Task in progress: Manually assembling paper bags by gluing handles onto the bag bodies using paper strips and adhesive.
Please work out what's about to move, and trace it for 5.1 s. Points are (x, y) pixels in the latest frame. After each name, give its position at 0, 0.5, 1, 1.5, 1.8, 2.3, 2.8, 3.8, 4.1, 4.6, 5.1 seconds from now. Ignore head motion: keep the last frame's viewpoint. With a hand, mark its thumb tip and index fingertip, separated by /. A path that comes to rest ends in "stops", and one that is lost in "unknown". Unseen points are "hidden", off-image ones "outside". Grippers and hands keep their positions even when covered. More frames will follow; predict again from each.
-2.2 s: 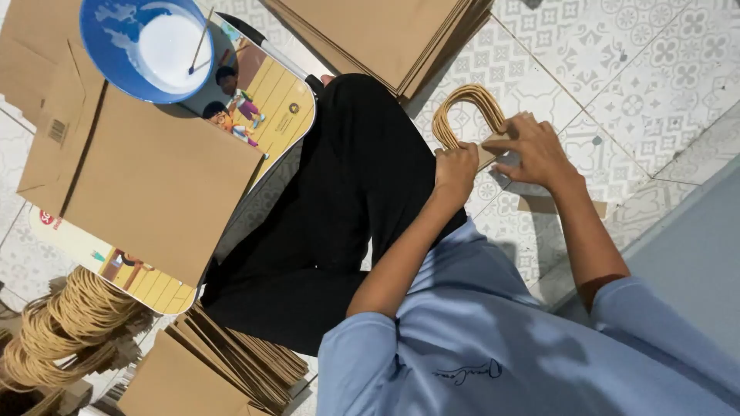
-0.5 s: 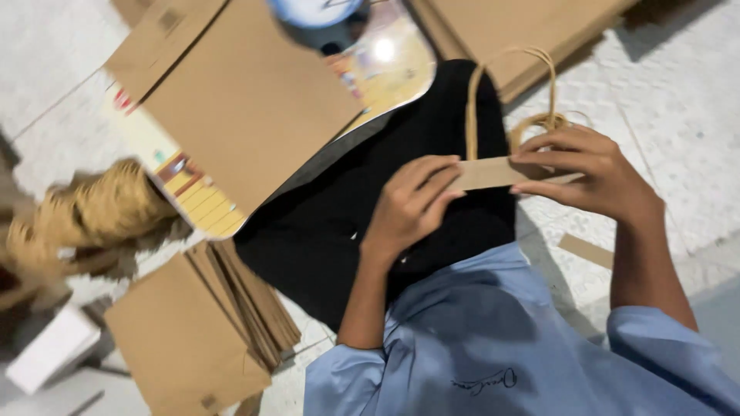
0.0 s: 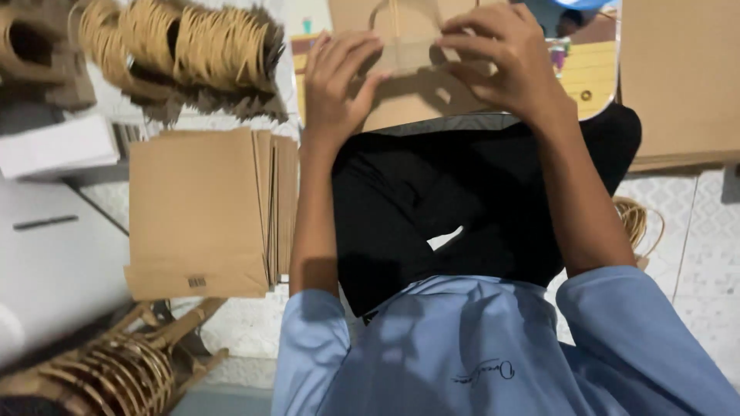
twisted paper handle with brown strip: (410, 54) (413, 62) (416, 84) (414, 121) (415, 89) (464, 80) (492, 85) (524, 50) (529, 43) (529, 49) (539, 58)
twisted paper handle with brown strip: (410, 54) (417, 63) (415, 76) (438, 30) stops
flat brown paper bag: (416, 29) (416, 29) (416, 29) (430, 12) outside stops
thin glue applicator stick: (606, 1) (606, 1) (606, 1) (606, 1) (606, 1) (606, 1) outside outside outside outside outside
left hand: (386, 72)/(382, 43) (379, 84)/(366, 61) (389, 102)/(348, 62) (401, 121)/(398, 106) (407, 81)/(408, 70) (454, 80)/(452, 55) (461, 80)/(467, 59) (476, 57)/(483, 32) (481, 55)/(501, 53) (487, 55)/(499, 39) (504, 63)/(503, 41)
right hand: (447, 65)/(437, 46) (448, 73)/(455, 39) (467, 93)/(475, 62) (492, 111)/(503, 79) (499, 77)/(504, 54) outside outside outside outside outside outside

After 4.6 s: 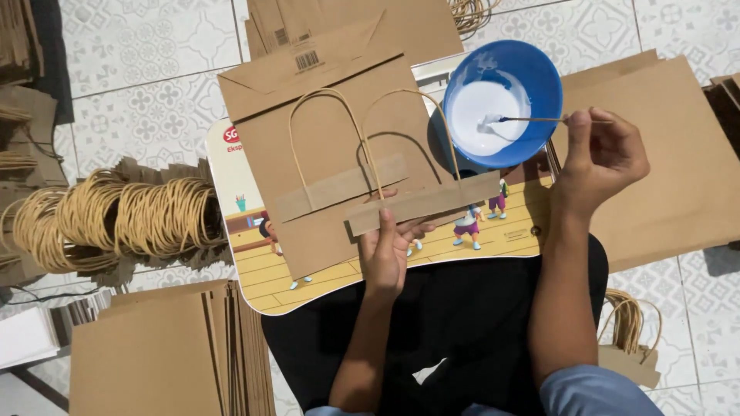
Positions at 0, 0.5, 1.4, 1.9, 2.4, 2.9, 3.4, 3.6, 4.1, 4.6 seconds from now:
thin glue applicator stick: (546, 119) (544, 126) (538, 134) (550, 134) (560, 126) (472, 177) (450, 189) (451, 188) (456, 186) (471, 178)
left hand: (384, 213)/(396, 191) (400, 221)/(400, 193) (398, 229)/(387, 191) (381, 233)/(389, 201) (361, 228)/(376, 195) (367, 231)/(392, 225) (365, 233)/(392, 218) (364, 232)/(388, 203) (361, 234)/(387, 206) (359, 234)/(378, 199)
right hand: (579, 112)/(593, 115) (568, 122)/(577, 124) (558, 137)/(568, 135) (571, 135)/(579, 135) (601, 133)/(602, 136) (514, 181)/(519, 173) (479, 190)/(487, 182) (484, 187)/(489, 179) (484, 185)/(494, 179) (499, 177)/(511, 171)

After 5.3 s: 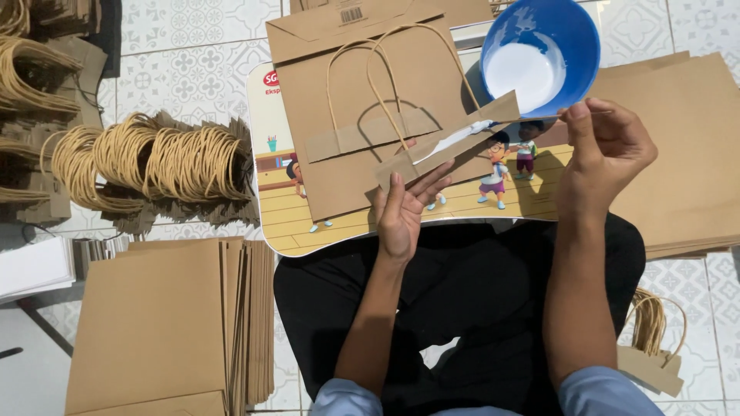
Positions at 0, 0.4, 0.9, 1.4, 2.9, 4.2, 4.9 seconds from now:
thin glue applicator stick: (536, 119) (590, 83) (603, 85) (612, 88) (563, 104) (554, 107) (535, 111)
left hand: (396, 173)/(413, 143) (389, 174)/(374, 138) (381, 172)/(381, 136) (384, 171)/(386, 135) stops
right hand: (572, 107)/(588, 104) (625, 77)/(635, 79) (647, 78)/(654, 82) (664, 83)/(665, 90) (601, 91)/(613, 87) (590, 94)/(600, 88) (565, 96)/(577, 94)

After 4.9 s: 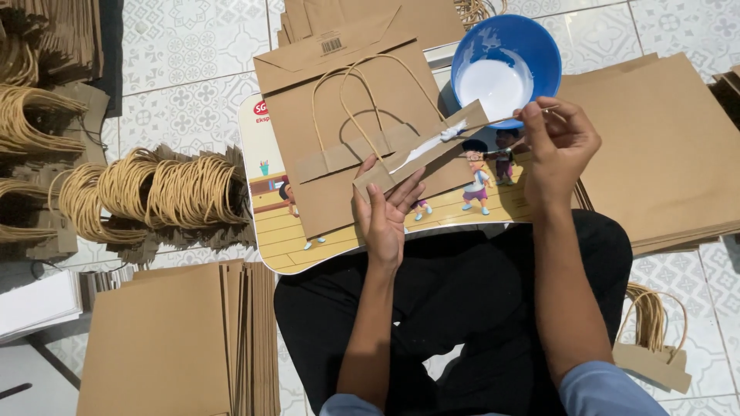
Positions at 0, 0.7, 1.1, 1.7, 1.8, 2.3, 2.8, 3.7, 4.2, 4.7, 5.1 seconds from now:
thin glue applicator stick: (502, 120) (456, 140) (438, 147) (441, 148) (458, 143) (494, 126) (430, 151) (425, 158) (458, 141) (559, 91) (549, 94)
right hand: (526, 104)/(538, 101) (479, 122)/(488, 116) (457, 131)/(468, 127) (463, 129)/(474, 125) (470, 126)/(482, 121) (514, 115)/(529, 107) (460, 133)/(467, 125) (455, 139)/(462, 132) (481, 126)/(492, 118) (604, 88)/(621, 86) (569, 88)/(580, 85)

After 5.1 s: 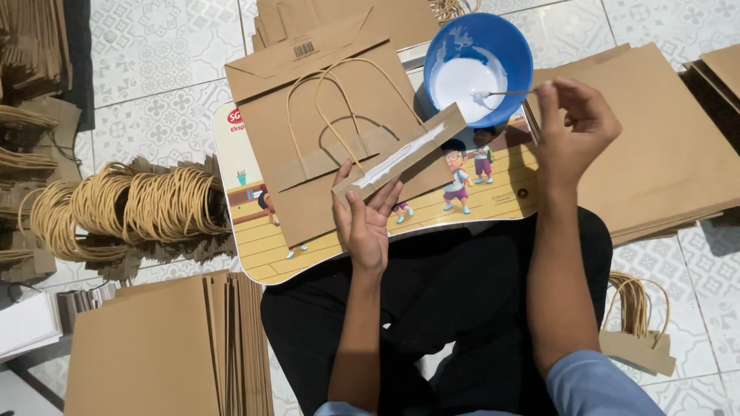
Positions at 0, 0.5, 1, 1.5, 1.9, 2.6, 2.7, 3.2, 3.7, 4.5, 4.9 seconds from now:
thin glue applicator stick: (524, 92) (550, 90) (444, 135) (414, 152) (440, 138) (513, 100) (533, 91) (535, 89) (528, 89) (528, 98) (413, 159)
left hand: (350, 192)/(348, 163) (350, 193)/(348, 163) (347, 193)/(346, 163) (346, 192)/(346, 163) (345, 192)/(347, 163) (351, 193)/(351, 163) (353, 193)/(352, 163) (351, 194)/(351, 164) (350, 194)/(349, 165) (335, 199)/(348, 164) (334, 200)/(346, 164)
right hand: (544, 86)/(554, 82) (592, 82)/(598, 84) (480, 118)/(490, 108) (443, 135)/(451, 121) (464, 123)/(476, 110) (549, 90)/(564, 86) (566, 86)/(580, 85) (548, 86)/(557, 80) (543, 87)/(548, 79) (564, 97)/(580, 82) (443, 146)/(450, 126)

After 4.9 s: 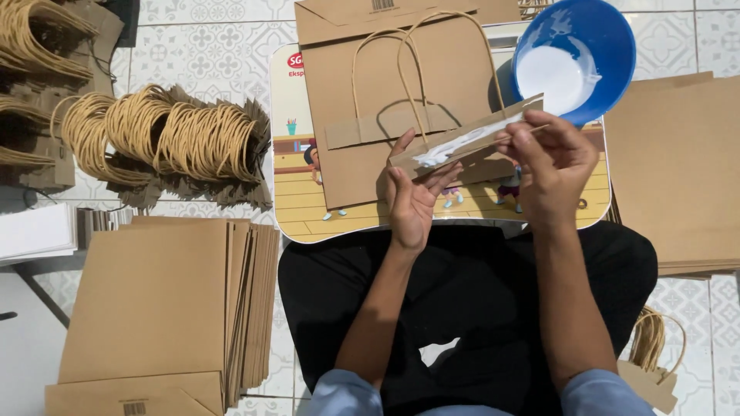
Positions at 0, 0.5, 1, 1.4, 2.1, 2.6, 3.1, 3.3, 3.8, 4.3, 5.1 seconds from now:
twisted paper handle with brown strip: (467, 136) (468, 134) (470, 133) (467, 134) (468, 134) (467, 133) (464, 135) (465, 134) (466, 144) (481, 234) (596, 80)
flat brown paper bag: (390, 91) (390, 91) (390, 91) (390, 91) (390, 91) (390, 91) (390, 91) (390, 91) (390, 91) (390, 91) (402, 78)
thin glue applicator stick: (481, 141) (483, 141) (508, 131) (529, 126) (556, 115) (561, 112) (650, 92) (649, 89) (640, 93) (640, 93) hidden
left hand: (390, 167)/(407, 132) (392, 166)/(404, 130) (395, 164)/(409, 129) (393, 163)/(405, 129) (392, 164)/(406, 130) (391, 162)/(405, 129) (390, 161)/(403, 129) (390, 162)/(403, 129) (387, 164)/(404, 133) (432, 188)/(460, 181) (413, 177)/(406, 140)
right hand: (521, 133)/(533, 113) (516, 132)/(531, 110) (540, 127)/(557, 102) (565, 119)/(584, 96) (590, 107)/(610, 84) (593, 105)/(612, 83) (688, 98)/(706, 93) (685, 95)/(706, 86) (692, 101)/(730, 83) (584, 140)/(561, 142) (739, 218)/(729, 228)

